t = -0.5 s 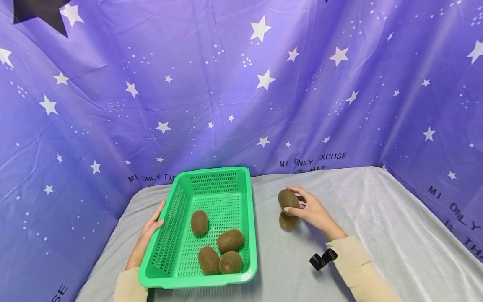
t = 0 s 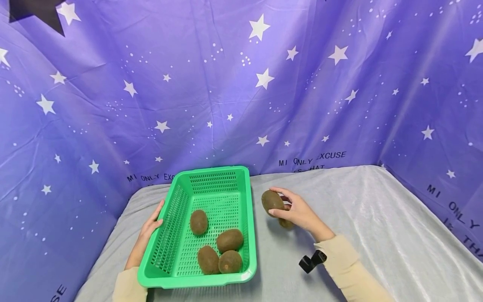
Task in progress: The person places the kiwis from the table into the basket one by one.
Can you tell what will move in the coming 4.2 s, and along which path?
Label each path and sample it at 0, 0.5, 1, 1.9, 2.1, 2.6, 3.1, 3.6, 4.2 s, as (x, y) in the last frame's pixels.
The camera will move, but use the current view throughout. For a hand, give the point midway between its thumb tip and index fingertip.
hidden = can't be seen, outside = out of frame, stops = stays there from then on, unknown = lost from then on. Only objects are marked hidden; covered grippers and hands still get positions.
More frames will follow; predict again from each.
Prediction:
brown kiwi: (272, 202) (261, 203) (247, 206) (229, 215) stops
right hand: (273, 200) (260, 201) (247, 205) (259, 204) (268, 203) (282, 206) (286, 210) (288, 214) (286, 210)

